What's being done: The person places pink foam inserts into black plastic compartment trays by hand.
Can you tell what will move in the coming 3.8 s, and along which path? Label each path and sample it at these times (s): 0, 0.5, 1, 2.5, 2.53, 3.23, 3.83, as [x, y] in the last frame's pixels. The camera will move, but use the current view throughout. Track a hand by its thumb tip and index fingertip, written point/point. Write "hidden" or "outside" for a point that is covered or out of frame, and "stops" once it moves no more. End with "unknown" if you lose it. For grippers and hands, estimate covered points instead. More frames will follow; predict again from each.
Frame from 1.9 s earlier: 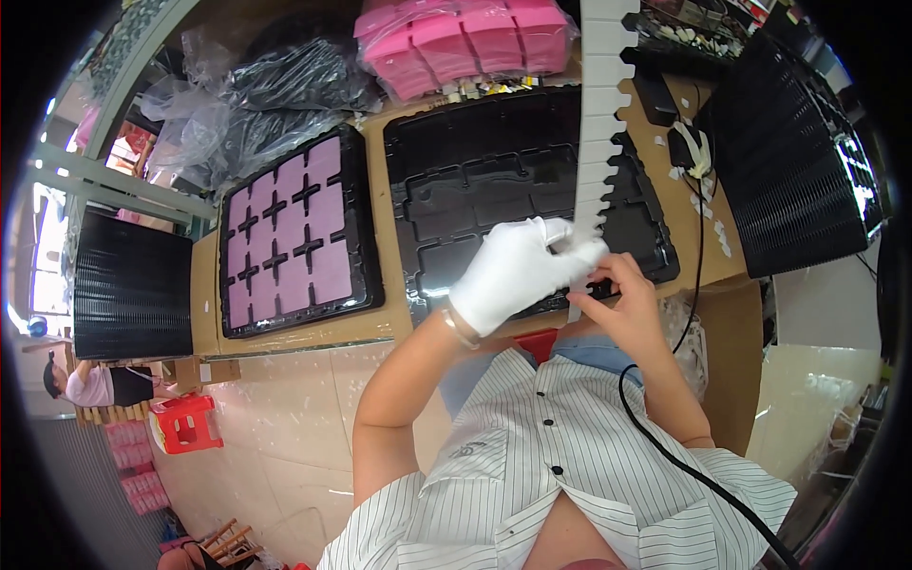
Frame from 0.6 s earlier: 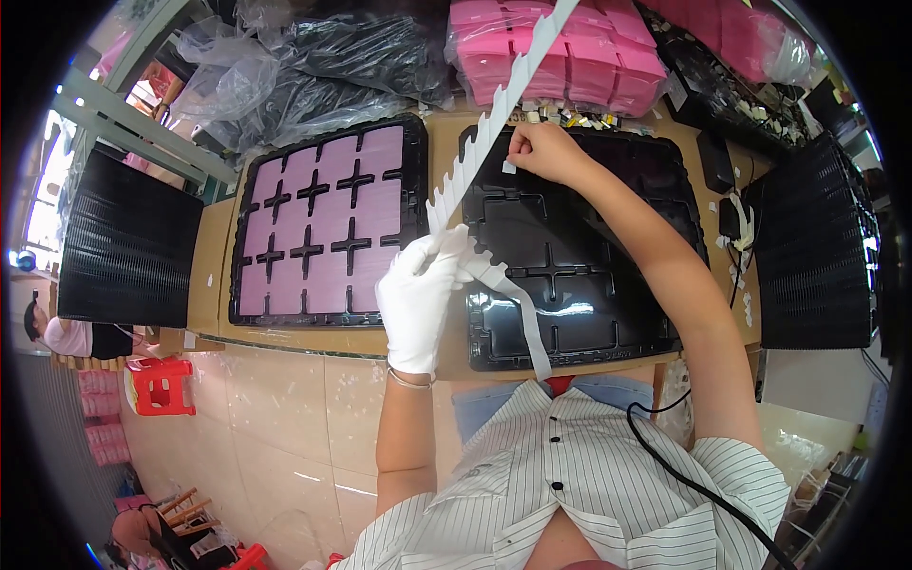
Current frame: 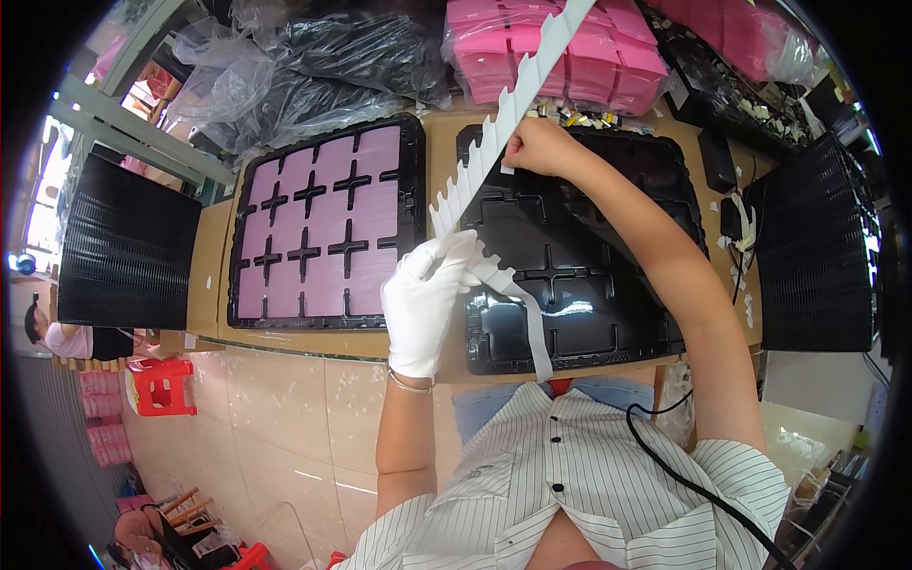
long white adhesive tab strip: [483, 154] [481, 157] [473, 151] [605, 201] [611, 198] [611, 92] [689, 100]
left hand: [463, 244]/[465, 235] [463, 244]/[463, 233] [466, 239]/[468, 231] [576, 203]/[572, 207] [580, 198]/[576, 203] [615, 155]/[614, 150] [685, 123]/[677, 127]
right hand: [505, 162]/[511, 158] [503, 160]/[510, 161] [535, 188]/[539, 186] [632, 252]/[619, 249] [626, 261]/[614, 257] [662, 186]/[660, 176] [672, 182]/[666, 183]

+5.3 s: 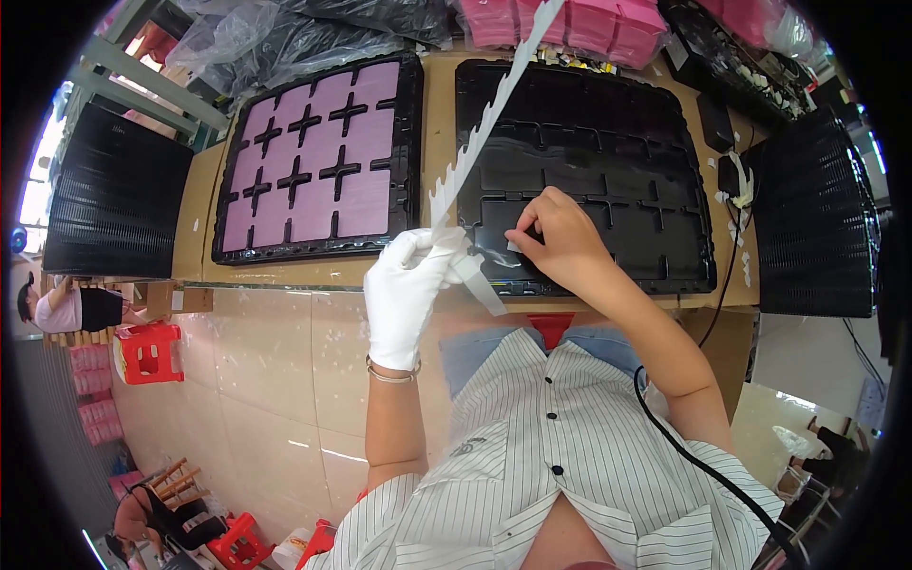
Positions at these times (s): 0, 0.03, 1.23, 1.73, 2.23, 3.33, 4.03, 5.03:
long white adhesive tab strip: [470, 150] [470, 149] [660, 156] [694, 117] [702, 116] [761, 150] [776, 55] [776, 55]
left hand: [450, 236]/[446, 236] [453, 236]/[449, 235] [584, 221]/[572, 222] [582, 222]/[573, 226] [575, 227]/[566, 223] [615, 342]/[634, 314] outside outside
right hand: [517, 232]/[531, 228] [517, 234]/[531, 229] [597, 274]/[607, 268] [673, 240]/[678, 238] [671, 233]/[680, 237] [794, 272]/[795, 266] outside outside

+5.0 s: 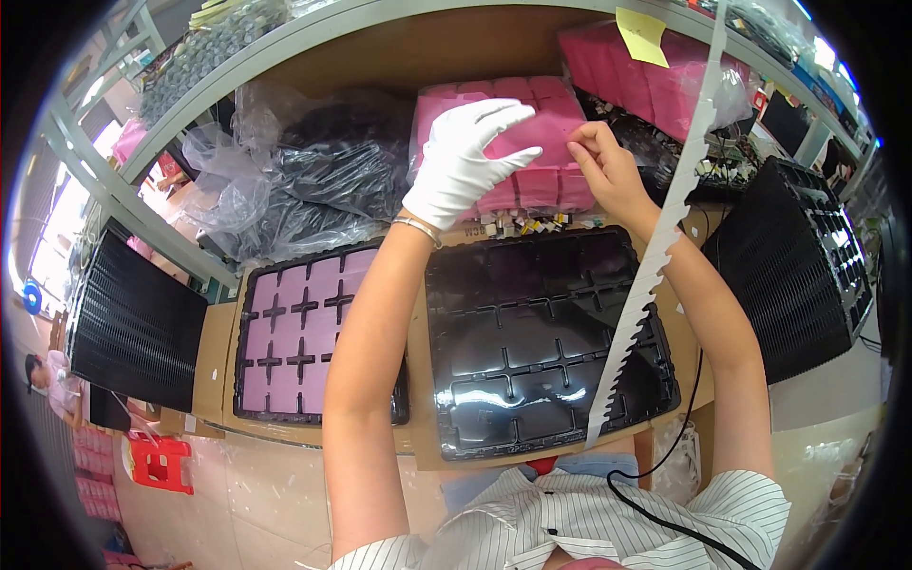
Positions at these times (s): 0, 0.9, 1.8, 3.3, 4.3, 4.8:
pink slotted foam sheet: [520, 125] [531, 136] [498, 194] [543, 274] [571, 253] [590, 399]
left hand: [537, 152]/[531, 112] [553, 126]/[550, 95] [444, 192]/[446, 178] [391, 208]/[378, 198] [358, 229]/[361, 234] [346, 336]/[365, 312]
right hand: [570, 147]/[570, 137] [566, 153]/[574, 133] [592, 189]/[587, 180] [632, 202]/[640, 194] [735, 150]/[709, 144] [760, 310]/[748, 300]

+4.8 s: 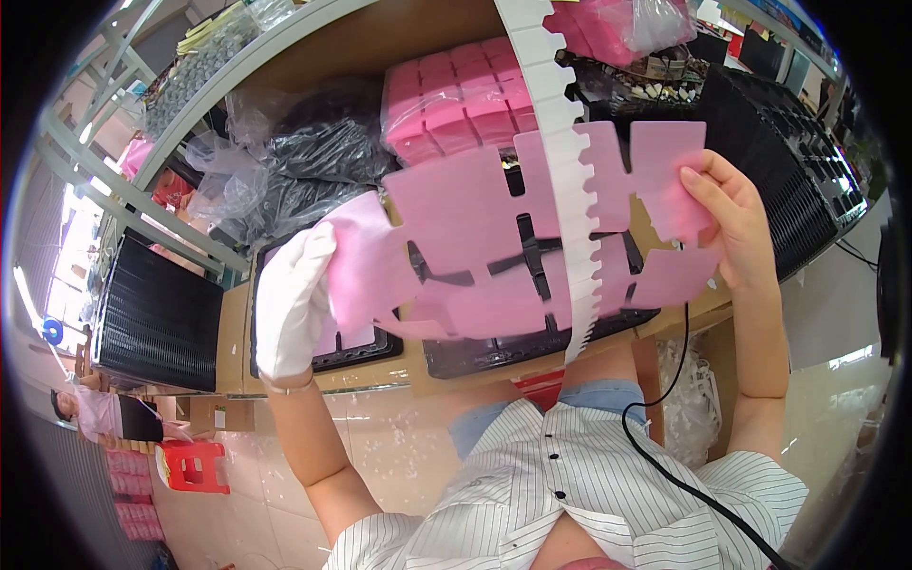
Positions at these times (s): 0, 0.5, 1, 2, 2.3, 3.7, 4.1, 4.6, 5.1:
pink slotted foam sheet: [506, 242] [511, 251] [497, 228] [513, 241] [517, 249] [523, 254] stops
left hand: [321, 235]/[338, 223] [421, 231]/[417, 235] [421, 223]/[418, 213] [404, 299]/[405, 272] [432, 314]/[422, 297] [421, 322]/[409, 311] [496, 211]/[489, 204] [439, 249]/[445, 235] [447, 290]/[452, 279]
right hand: [689, 170]/[676, 165] [589, 193]/[590, 189] [576, 181]/[580, 179] [625, 253]/[626, 243] [616, 263]/[618, 252] [639, 252]/[640, 246] [533, 201]/[530, 195] [584, 204]/[579, 200] [609, 255]/[602, 248]

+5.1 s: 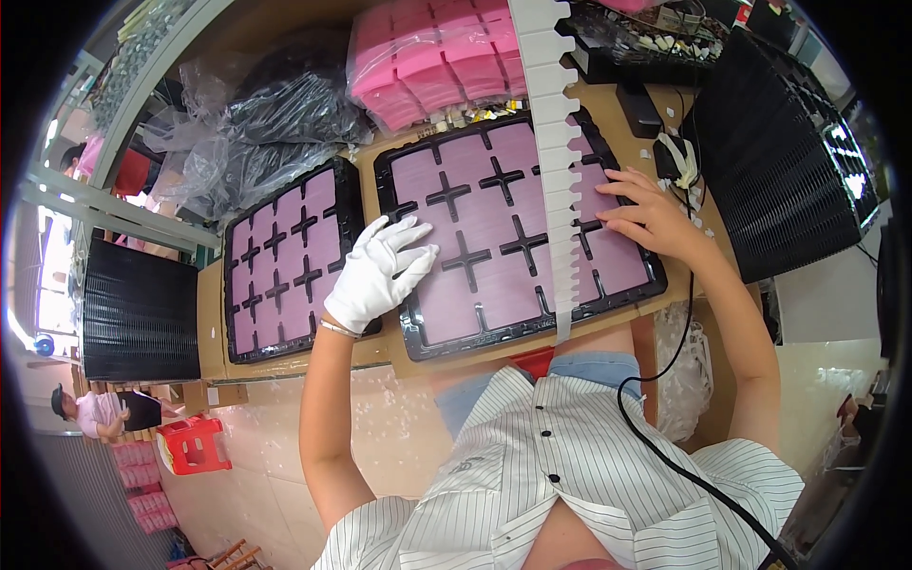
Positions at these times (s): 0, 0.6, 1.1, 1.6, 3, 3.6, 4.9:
pink slotted foam sheet: [513, 221] [513, 221] [513, 221] [513, 221] [513, 224] [514, 225] [279, 261]
black plastic compartment tray: [514, 224] [514, 224] [514, 224] [514, 224] [514, 224] [514, 224] [278, 267]
left hand: [427, 262]/[433, 249] [444, 261]/[428, 258] [425, 297]/[386, 267] [402, 293]/[398, 270] [409, 318]/[407, 302] [409, 321]/[410, 306] [212, 343]/[211, 346]
right hand: [612, 225]/[604, 215] [607, 237]/[612, 217] [640, 228]/[638, 196] [643, 260]/[640, 249] [635, 270]/[628, 255] [638, 272]/[626, 265] [716, 210]/[697, 189]

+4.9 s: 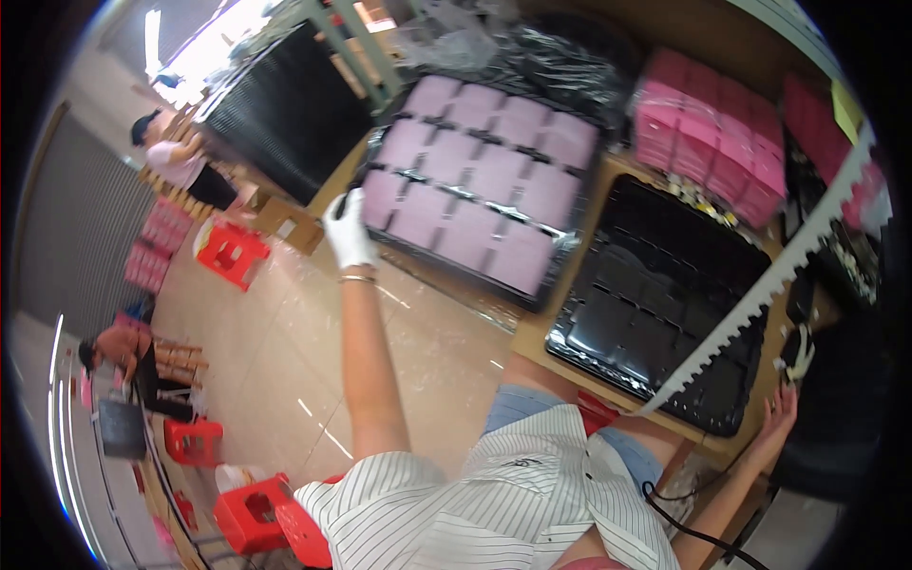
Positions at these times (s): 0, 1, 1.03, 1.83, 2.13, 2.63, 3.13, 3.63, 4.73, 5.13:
long white adhesive tab strip: [777, 278] [777, 278] [777, 278] [665, 235] [600, 183] [635, 199] [632, 194] [639, 201] [692, 232] [662, 213]
small white adhesive tab: hidden hidden hidden [621, 342] [640, 220] [639, 223] [637, 226] hidden hidden hidden
small white adhesive tab: hidden hidden hidden hidden hidden hidden hidden hidden [655, 306] [678, 312]
left hand: [358, 190]/[351, 191] [547, 249]/[559, 209] [547, 247]/[556, 208] [614, 293]/[614, 288] [570, 257]/[574, 249] [585, 259]/[586, 257] [583, 259]/[584, 255] [590, 260]/[590, 257] [664, 268]/[653, 269] [640, 258]/[634, 263]
right hand: [791, 413]/[790, 387] [763, 415]/[758, 386] [760, 414]/[755, 386] [631, 353]/[633, 347] [646, 219]/[647, 216] [645, 215]/[650, 216] [645, 224]/[649, 224] [642, 219]/[644, 220] [652, 318]/[660, 315] [686, 315]/[692, 313]

